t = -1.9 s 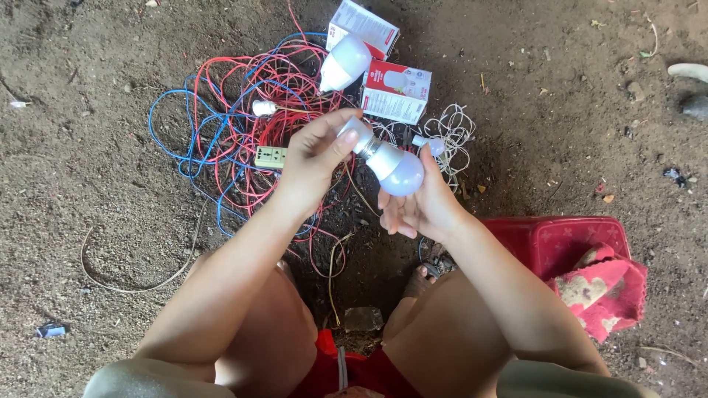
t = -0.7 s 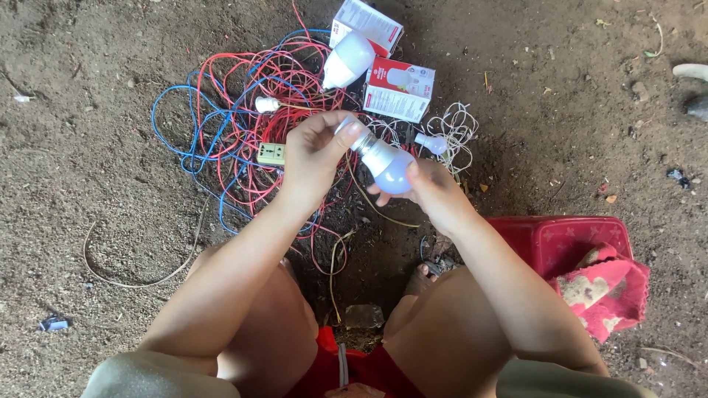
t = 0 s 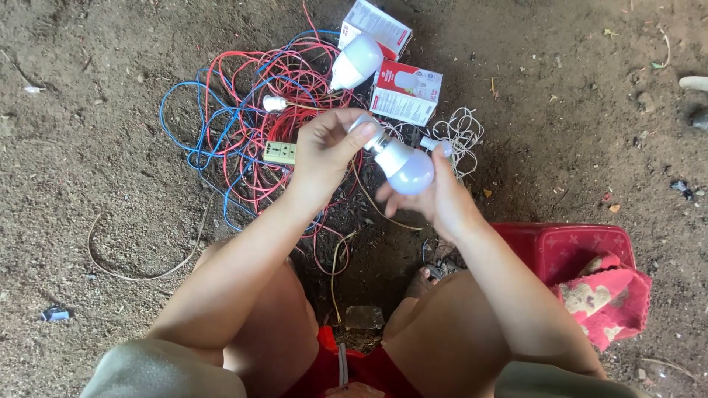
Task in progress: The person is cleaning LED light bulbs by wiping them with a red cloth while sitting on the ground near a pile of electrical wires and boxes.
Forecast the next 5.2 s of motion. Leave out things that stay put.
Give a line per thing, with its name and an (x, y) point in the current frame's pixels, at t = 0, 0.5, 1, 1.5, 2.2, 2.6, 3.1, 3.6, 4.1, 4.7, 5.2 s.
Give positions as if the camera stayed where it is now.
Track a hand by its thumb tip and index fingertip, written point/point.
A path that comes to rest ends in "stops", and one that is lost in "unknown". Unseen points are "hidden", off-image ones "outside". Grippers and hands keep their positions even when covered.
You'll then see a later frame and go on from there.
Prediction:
white LED bulb: (406, 168) (398, 172) (400, 173) (388, 166) (403, 155) (405, 171) (406, 180) (403, 166) (403, 177) (400, 165) (402, 167)
white bulb socket: (368, 130) (368, 135) (372, 130) (366, 127) (364, 127) (374, 140) (378, 142) (371, 135) (378, 139) (369, 135) (369, 137)
left hand: (380, 126)/(374, 115) (382, 128)/(375, 119) (376, 125)/(380, 109) (375, 120)/(369, 114) (366, 117)/(365, 117) (384, 129)/(372, 131) (391, 140)/(384, 126) (387, 134)/(372, 125) (389, 138)/(383, 126) (386, 129)/(372, 126) (387, 131)/(372, 128)
right hand: (443, 138)/(385, 157) (379, 191)/(410, 151) (443, 151)/(368, 186) (377, 198)/(398, 144) (390, 181)/(402, 161) (379, 195)/(407, 151) (453, 169)/(382, 185) (375, 190)/(415, 139) (423, 156)/(397, 169) (378, 186)/(407, 142) (390, 176)/(406, 151)

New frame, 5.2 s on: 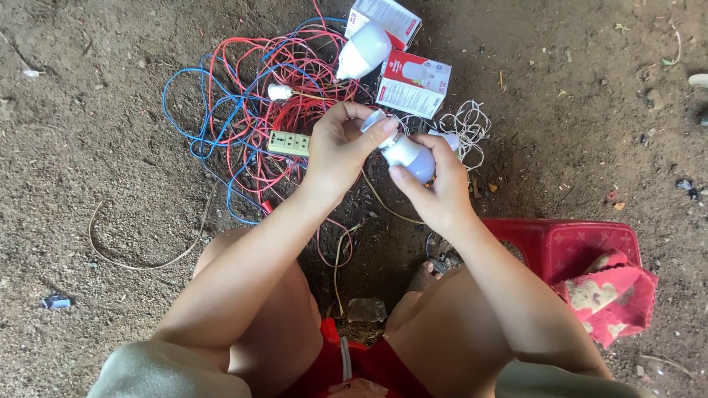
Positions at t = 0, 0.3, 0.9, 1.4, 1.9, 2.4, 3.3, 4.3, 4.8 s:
white LED bulb: (410, 158) (412, 160) (411, 163) (411, 169) (412, 177) (406, 159) (416, 184) (409, 177) (419, 183)
white bulb socket: (378, 126) (380, 127) (382, 129) (384, 131) (386, 134) (378, 125) (394, 141) (377, 143) (387, 150)
left hand: (397, 120)/(381, 117) (396, 121)/(382, 118) (397, 121)/(383, 118) (394, 124)/(385, 118) (397, 133)/(396, 113) (394, 124)/(380, 114) (407, 139)/(401, 123) (408, 126)/(427, 133) (431, 146)/(444, 142)
right hand: (398, 167)/(414, 141) (402, 164)/(409, 145) (413, 153)/(397, 151) (430, 146)/(391, 157) (438, 145)/(389, 169) (379, 177)/(406, 137) (424, 167)/(393, 163) (381, 180)/(407, 150) (393, 194)/(400, 173)

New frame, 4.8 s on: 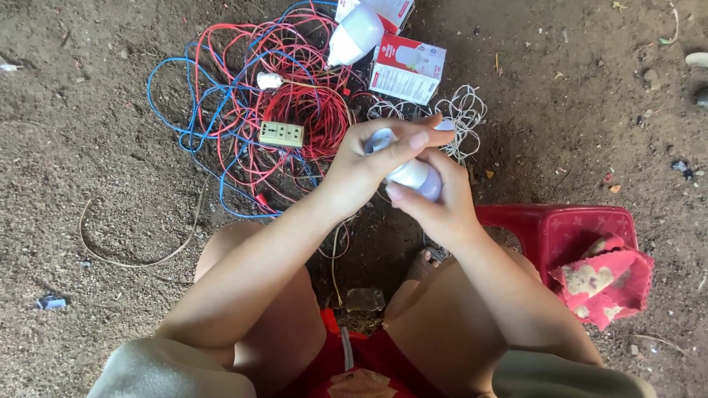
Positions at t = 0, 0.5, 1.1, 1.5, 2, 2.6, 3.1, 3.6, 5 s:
white LED bulb: (416, 177) (407, 201) (410, 159) (412, 163) (421, 171) (423, 170) (410, 152) (472, 141) (432, 147)
white bulb socket: (382, 144) (389, 154) (375, 134) (374, 138) (381, 149) (390, 151) (375, 135) (413, 149) hidden
left hand: (428, 139)/(442, 134) (429, 168)/(449, 158) (402, 120)/(372, 145) (398, 123)/(369, 150) (407, 139)/(380, 150) (415, 156)/(398, 142) (403, 138)/(383, 133) (413, 159)/(405, 145) (402, 160)/(398, 154)
right hand: (389, 189)/(396, 166) (427, 186)/(380, 188) (387, 173)/(409, 126) (384, 178)/(415, 134) (402, 174)/(407, 155) (439, 142)/(406, 135) (402, 176)/(415, 130) (441, 155)/(451, 122) (611, 287)/(637, 244)

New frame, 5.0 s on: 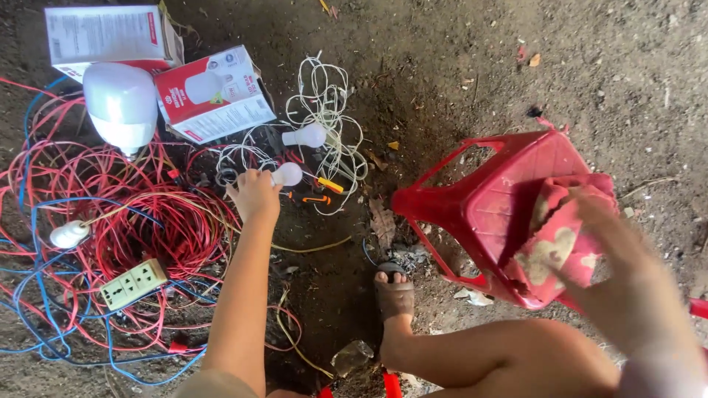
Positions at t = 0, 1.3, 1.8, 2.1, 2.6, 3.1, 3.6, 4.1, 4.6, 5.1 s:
white LED bulb: (287, 175) (243, 165) (243, 165) (243, 165) (243, 165) (243, 165) (243, 165) (243, 165) hidden hidden
white LED bulb with socket: (306, 136) (310, 129) (314, 158) (275, 247) outside outside outside outside outside outside
red patterned cloth: (559, 234) (559, 233) (388, 237) outside (301, 205) (207, 269) (254, 225) (292, 249) outside outside
left hand: (276, 184)/(268, 179) (301, 141)/(289, 131) (319, 176)/(311, 164) (220, 257)/(233, 232) outside/(188, 381) outside/(211, 370) (170, 390)/(217, 365) (195, 366)/(233, 329) (180, 376)/(229, 361) outside
right hand: (553, 282)/(562, 208) (537, 254)/(521, 240) (416, 249)/(471, 220) outside (304, 195)/(329, 148) (242, 293)/(265, 267) (291, 241)/(295, 199) (275, 243)/(277, 207) outside outside

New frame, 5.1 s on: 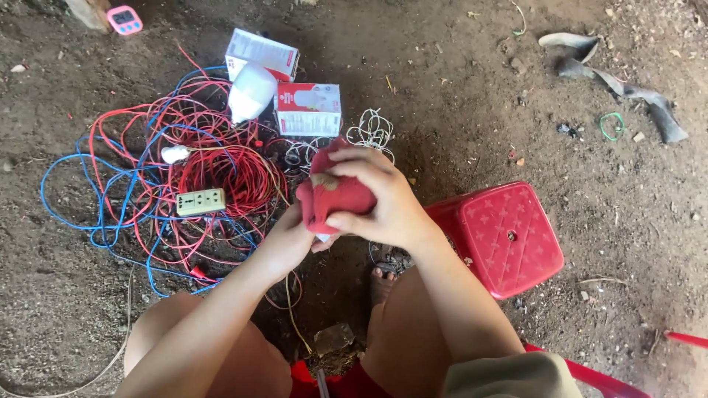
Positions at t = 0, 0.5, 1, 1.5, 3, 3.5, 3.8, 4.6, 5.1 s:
white LED bulb with socket: (324, 233) (331, 197) (316, 201) (324, 196) (304, 183) (307, 185) (314, 185) (307, 197) (259, 159)
red patterned cloth: (335, 190) (340, 170) (338, 175) (342, 166) (319, 186) (320, 186) (324, 193) (317, 189) (325, 167)
left hand: (338, 208)/(330, 247) (337, 205)/(322, 182) (332, 201)/(313, 183) (336, 205)/(328, 191) (301, 194)/(282, 170) (302, 194)/(298, 173) (298, 191)/(307, 178) (303, 207)/(291, 181) (271, 163)/(274, 164)
right hand: (325, 224)/(331, 173) (332, 173)/(344, 146) (323, 186)/(335, 150) (333, 188)/(349, 151) (307, 154)/(312, 159) (308, 152)/(317, 157) (315, 150)/(319, 159) (302, 175)/(312, 170) (331, 151)/(350, 122)

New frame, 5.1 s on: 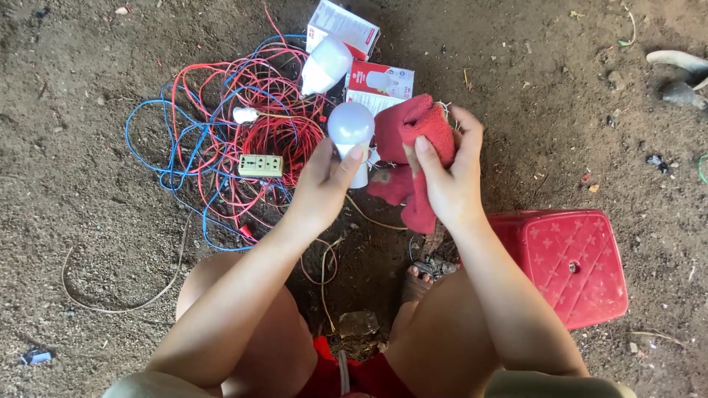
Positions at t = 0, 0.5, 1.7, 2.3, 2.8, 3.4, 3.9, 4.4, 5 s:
white LED bulb with socket: (352, 135) (336, 122) (342, 153) (334, 156) (363, 158) (347, 157) (345, 155) (365, 158) (399, 193)
red patterned cloth: (412, 155) (374, 194) (383, 202) (369, 203) (410, 188) (372, 204) (392, 200) (530, 179) (596, 263)
left hand: (367, 142)/(362, 142) (342, 135)/(348, 145) (338, 136)/(343, 142) (352, 146)/(340, 142) (372, 152)/(367, 147) (373, 160)/(346, 136) (357, 143)/(348, 131) (356, 144)/(356, 136) (393, 187)/(398, 168)
right hand: (424, 139)/(449, 112) (379, 194)/(363, 175) (386, 206)/(373, 180) (370, 210)/(359, 178) (401, 182)/(409, 149) (376, 216)/(370, 196) (392, 212)/(393, 188) (525, 155)/(539, 141) (596, 216)/(620, 200)

